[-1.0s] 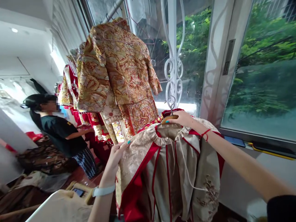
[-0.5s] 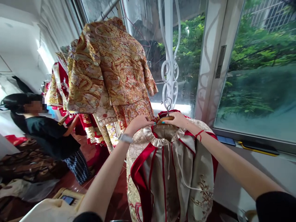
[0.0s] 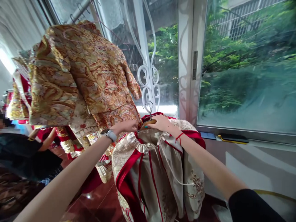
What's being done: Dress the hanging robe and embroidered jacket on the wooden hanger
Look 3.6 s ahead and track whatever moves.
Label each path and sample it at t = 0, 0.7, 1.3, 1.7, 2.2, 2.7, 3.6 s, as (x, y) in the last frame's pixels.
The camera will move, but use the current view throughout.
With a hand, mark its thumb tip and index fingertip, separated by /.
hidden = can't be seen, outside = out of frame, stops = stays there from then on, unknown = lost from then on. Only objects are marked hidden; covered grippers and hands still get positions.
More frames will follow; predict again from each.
cream robe with red trim and drawstring: (157, 176) (154, 177) (153, 185) (149, 184) (147, 185) (151, 179) (150, 185)
left hand: (138, 132)/(134, 132) (115, 137)/(116, 136) (104, 158)/(107, 157) (102, 153)/(101, 147) (92, 170)/(93, 154) unknown

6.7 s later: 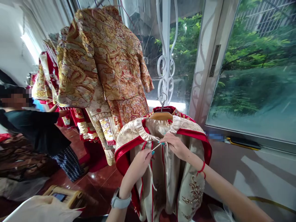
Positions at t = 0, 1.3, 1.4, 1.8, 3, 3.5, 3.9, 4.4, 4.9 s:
cream robe with red trim and drawstring: (161, 168) (162, 166) (162, 166) (162, 164) (164, 162) (163, 161) (163, 162) (162, 161) (163, 164)
right hand: (164, 142)/(158, 145) (174, 138)/(171, 140) (176, 137)/(173, 138) (177, 136)/(173, 136) (176, 136)/(173, 136) (159, 133)/(158, 134) (164, 132)/(164, 135) (174, 129)/(174, 132) (176, 126)/(177, 129)

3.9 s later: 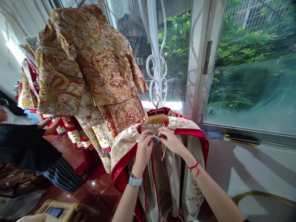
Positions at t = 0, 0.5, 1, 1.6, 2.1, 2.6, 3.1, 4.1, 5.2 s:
cream robe with red trim and drawstring: (160, 171) (158, 171) (160, 174) (159, 175) (160, 173) (160, 171) (159, 170) (160, 173) (164, 176)
left hand: (153, 140)/(156, 139) (146, 145)/(149, 146) (152, 148)/(150, 151) (150, 154)/(150, 151) (146, 147)/(147, 147) (125, 156)/(117, 142) (113, 154)/(115, 135) (128, 133)/(125, 127) (132, 128)/(132, 132)
right hand: (159, 138)/(159, 140) (170, 134)/(170, 136) (172, 130)/(173, 133) (178, 126)/(181, 132) (183, 138)/(186, 143) (203, 140)/(201, 126) (204, 137)/(194, 124) (185, 128)/(181, 119) (135, 125)/(134, 125)

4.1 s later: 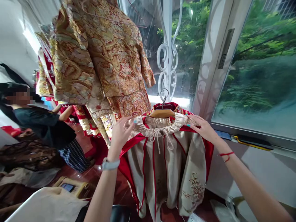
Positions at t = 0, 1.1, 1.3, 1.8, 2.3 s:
left hand: (135, 125)/(132, 119) (138, 120)/(138, 124) (137, 118)/(137, 122) (143, 120)/(141, 124) (146, 113)/(145, 113)
right hand: (192, 125)/(188, 116) (142, 117)/(140, 118) (140, 117)/(141, 120) (173, 112)/(167, 109) (179, 118)/(178, 114)

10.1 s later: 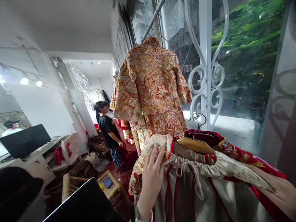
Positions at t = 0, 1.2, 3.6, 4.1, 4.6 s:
cream robe with red trim and drawstring: (208, 191) (222, 211) outside stops
gold embroidered jacket with red trim: (141, 166) (157, 176) (155, 179) (167, 181) (170, 180)
left hand: (158, 164)/(164, 147) (145, 156)/(147, 154) (153, 150)/(161, 145) (164, 152)/(171, 145) (168, 154)/(176, 140)

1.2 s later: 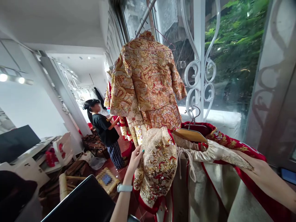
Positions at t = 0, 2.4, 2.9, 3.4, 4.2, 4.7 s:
cream robe with red trim and drawstring: (213, 188) (238, 206) (238, 206) (238, 206) (235, 198) (237, 206)
gold embroidered jacket with red trim: (156, 166) (154, 168) (166, 169) (168, 169) (167, 153) (168, 151)
left hand: (144, 149)/(146, 148) (152, 142)/(159, 138) (162, 144)/(168, 137) (165, 146)/(172, 133) (252, 162)/(265, 152) (245, 162)/(253, 152)

